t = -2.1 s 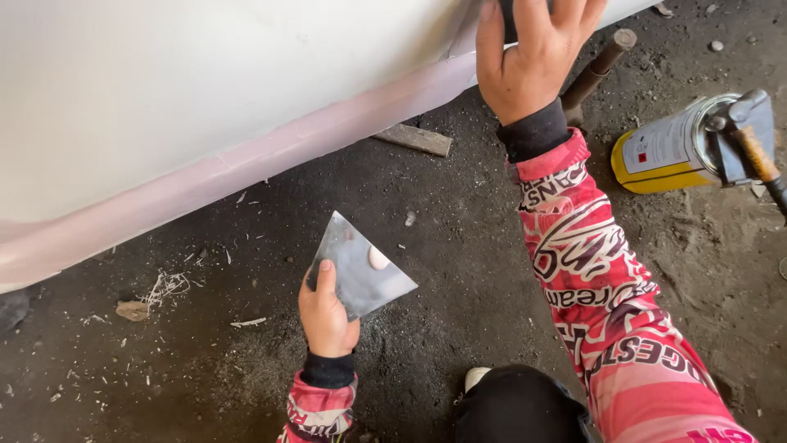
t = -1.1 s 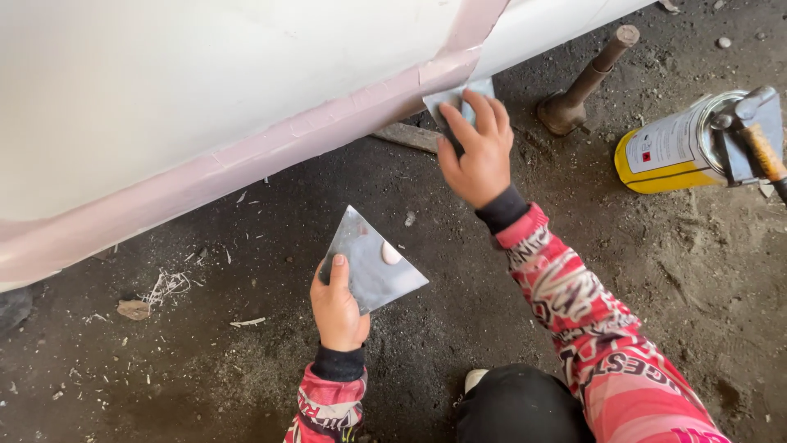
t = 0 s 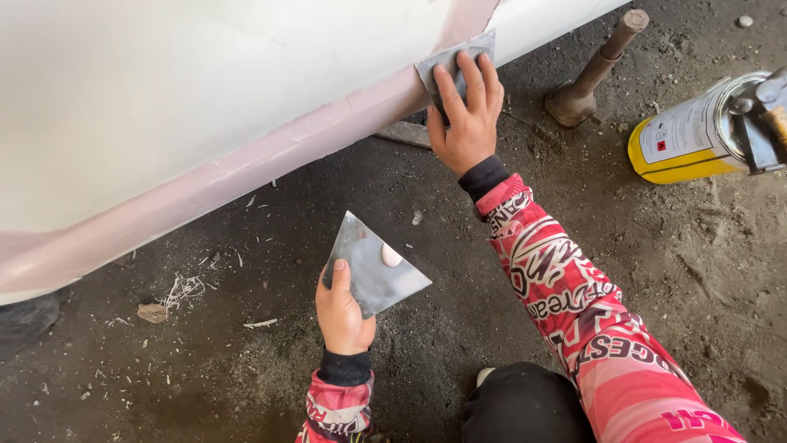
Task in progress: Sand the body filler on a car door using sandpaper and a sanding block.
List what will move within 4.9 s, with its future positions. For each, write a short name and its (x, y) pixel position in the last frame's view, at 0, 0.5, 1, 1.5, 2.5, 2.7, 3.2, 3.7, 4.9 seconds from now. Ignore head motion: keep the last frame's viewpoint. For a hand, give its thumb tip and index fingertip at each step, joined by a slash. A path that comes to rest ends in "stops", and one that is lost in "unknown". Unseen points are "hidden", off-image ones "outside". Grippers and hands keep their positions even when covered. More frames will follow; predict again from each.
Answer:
large metal spreader with a dab of filler: (371, 267) (365, 264) (359, 267) (308, 270) (293, 299) (295, 297) (293, 298) (281, 302) (247, 319)
small metal spreader: (455, 71) (427, 141) (406, 243) (343, 293) (379, 99) (381, 110) (348, 115) (348, 128) (294, 162)
left hand: (338, 263)/(348, 250) (332, 258)/(342, 240) (325, 271)/(327, 254) (284, 279)/(283, 258) (262, 288)/(277, 267) (265, 288)/(280, 269) (261, 289)/(276, 271) (248, 292)/(263, 273) (211, 313)/(228, 293)
right hand: (437, 107)/(440, 69) (432, 177)/(419, 143) (425, 274)/(396, 236) (381, 337)/(331, 338) (369, 134)/(368, 97) (371, 144)/(371, 108) (339, 153)/(330, 120) (339, 164)/(328, 133) (289, 198)/(272, 168)

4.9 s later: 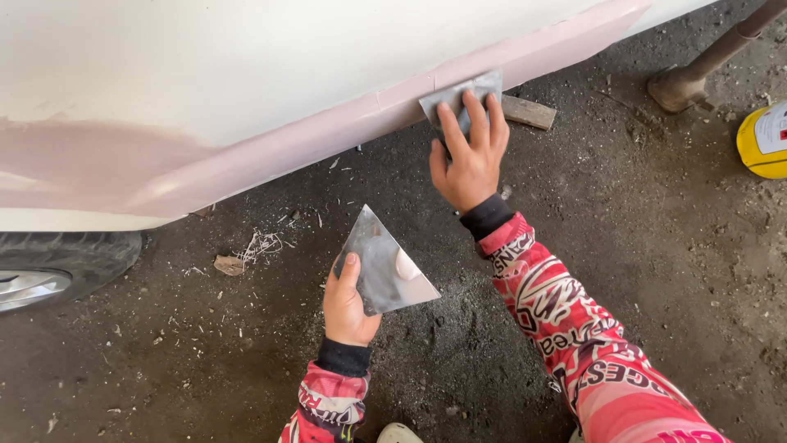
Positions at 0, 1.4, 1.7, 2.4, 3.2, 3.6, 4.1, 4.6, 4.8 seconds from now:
large metal spreader with a dab of filler: (382, 266) (342, 276) (337, 274) (329, 274) (326, 256) (333, 271) (334, 265) (459, 201) (473, 210)
small metal spreader: (462, 105) (407, 95) (403, 109) (382, 126) (369, 229) (373, 280) (376, 269) (479, 168) (527, 204)
left hand: (351, 256)/(361, 239) (307, 270)/(320, 250) (302, 269)/(314, 249) (291, 269)/(305, 250) (305, 261)/(296, 244) (327, 294)/(318, 274) (292, 269)/(305, 244) (420, 211)/(424, 199) (439, 217)/(437, 207)
right hand: (441, 144)/(443, 107) (388, 131)/(378, 92) (386, 147)/(377, 112) (367, 162)/(357, 125) (392, 259)/(361, 227) (398, 327)/(364, 316) (413, 299)/(375, 282) (529, 179)/(485, 144) (558, 211)/(522, 187)

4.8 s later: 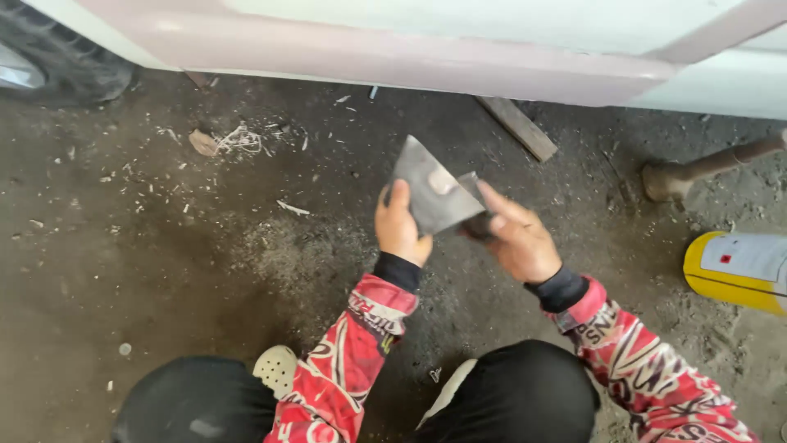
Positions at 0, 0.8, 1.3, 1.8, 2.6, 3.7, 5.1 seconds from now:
large metal spreader with a dab of filler: (430, 191) (495, 222) (454, 205) (481, 222) (555, 179) (543, 296) (480, 388)
small metal spreader: (475, 204) (516, 180) (436, 164) (407, 222) (318, 235) (290, 208) (287, 239)
white car door with pink filler: (406, 39) (406, 39) (406, 39) (406, 39) (339, 7) (359, 41) (396, 71)
left hand: (397, 182)/(402, 174) (470, 197)/(481, 196) (419, 195)/(433, 196) (388, 218)/(391, 213) (304, 217)/(309, 197) (304, 166)/(312, 131) (316, 219)/(338, 211)
right hand: (496, 221)/(479, 189) (551, 224)/(526, 208) (434, 230)/(437, 224) (503, 236)/(511, 225) (579, 169)/(617, 123) (564, 292)/(598, 264) (475, 411)/(497, 393)

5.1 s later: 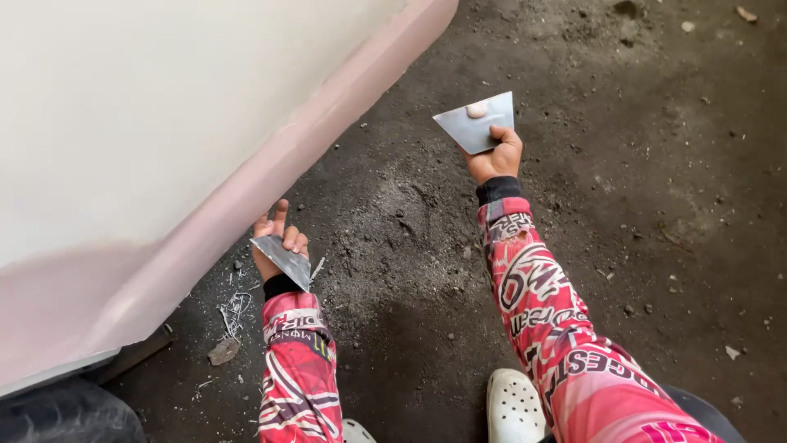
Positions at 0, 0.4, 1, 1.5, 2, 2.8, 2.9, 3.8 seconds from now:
large metal spreader with a dab of filler: (480, 123) (497, 119) (486, 90) (473, 95) (469, 102) (472, 213) (480, 224) (623, 295)
small metal spreader: (284, 261) (287, 270) (287, 274) (284, 268) (287, 263) (295, 313) (308, 314) (349, 375)
white car door with pink filler: (172, 141) (182, 131) (180, 144) (173, 148) (167, 155) (156, 157) (165, 149) (267, 184)
left hand: (268, 221)/(269, 200) (271, 231)/(268, 221) (267, 232)/(266, 234) (264, 228)/(264, 229) (266, 225)/(261, 204) (282, 262)/(278, 231) (287, 261)/(286, 231) (343, 319)/(345, 310)
right hand: (498, 128)/(488, 111) (515, 120)/(502, 109) (485, 104)/(510, 56) (474, 112)/(494, 68) (469, 119)/(485, 75) (475, 217)/(491, 194) (486, 227)/(501, 206) (630, 310)/(652, 287)

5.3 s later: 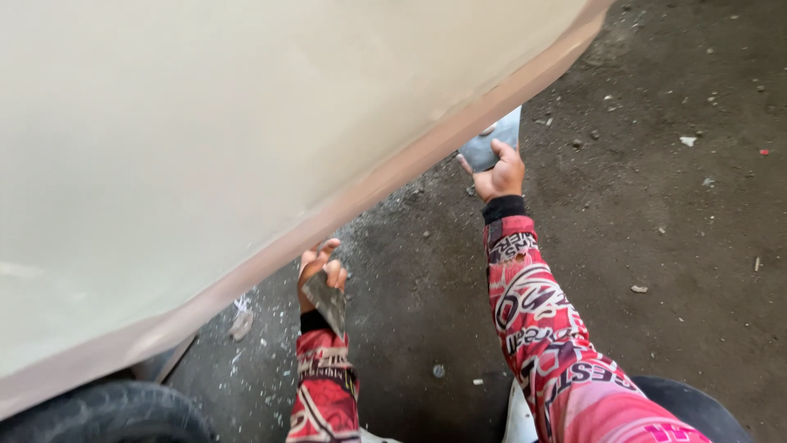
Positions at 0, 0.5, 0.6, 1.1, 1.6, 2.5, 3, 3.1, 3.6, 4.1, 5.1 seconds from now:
large metal spreader with a dab of filler: (492, 140) (477, 168) (479, 188) (483, 237) (508, 167) (507, 136) (472, 148) (459, 156) (357, 232) (291, 361) (456, 193)
small metal spreader: (327, 299) (349, 294) (353, 289) (372, 296) (291, 347) (257, 377) (241, 391) (244, 392) (240, 371) (264, 345) (165, 382)
white car door with pink filler: (234, 141) (179, 176) (179, 176) (179, 176) (179, 176) (179, 176) (179, 176) (179, 176) (179, 176) (179, 176) (166, 193)
left hand: (317, 259)/(314, 236) (342, 260)/(339, 268) (342, 258)/(346, 268) (352, 283)/(360, 276) (268, 339)/(274, 329) (221, 369)/(230, 355) (200, 388)/(212, 368) (200, 385)/(214, 368) (199, 371)/(214, 352) (230, 342)/(241, 318) (128, 381)/(138, 363)
right hand: (495, 144)/(505, 120) (482, 174)/(496, 150) (485, 196)/(502, 172) (477, 251)/(514, 216) (501, 179)/(539, 145) (501, 136)/(509, 120) (460, 166)/(492, 128) (446, 173)/(475, 135) (363, 252)/(367, 218) (303, 383)/(287, 346) (455, 193)/(470, 167)

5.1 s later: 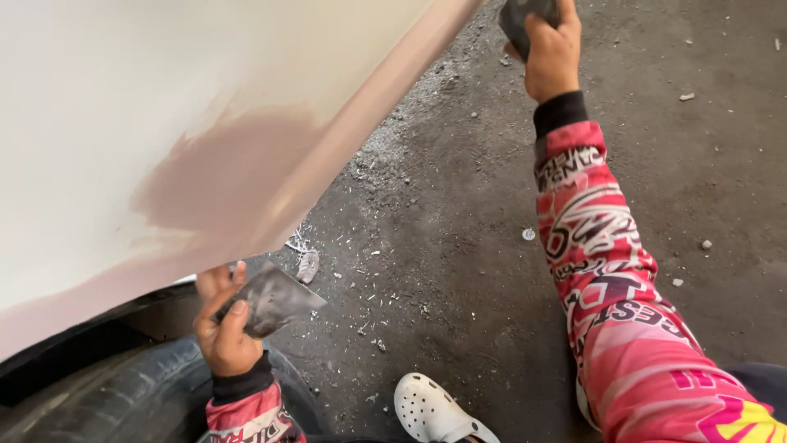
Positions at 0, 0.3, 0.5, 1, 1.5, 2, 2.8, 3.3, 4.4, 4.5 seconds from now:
large metal spreader with a dab of filler: (526, 20) (519, 4) (507, 7) (453, 77) outside outside outside outside (350, 236) (337, 279)
small metal spreader: (277, 302) (278, 296) (275, 295) (269, 293) (262, 298) (251, 302) (282, 275) (289, 274) (301, 284) (305, 290)
white car door with pink filler: (191, 129) (198, 119) (187, 124) (215, 98) (239, 72) (225, 56) (234, 45) (211, 62) (157, 165) (157, 165)
left hand: (236, 308)/(241, 286) (243, 303)/(245, 278) (236, 299)/(241, 274) (228, 299)/(244, 279) (228, 292)/(224, 266) (219, 292)/(208, 270) (244, 279)/(252, 257) (251, 277)/(256, 260) (279, 294)/(274, 279) (287, 292)/(284, 278)
right hand: (528, 16)/outside outside outside (457, 99)/(468, 44) outside outside outside (465, 40)/outside (359, 247)/(328, 215) (370, 273)/(327, 263)

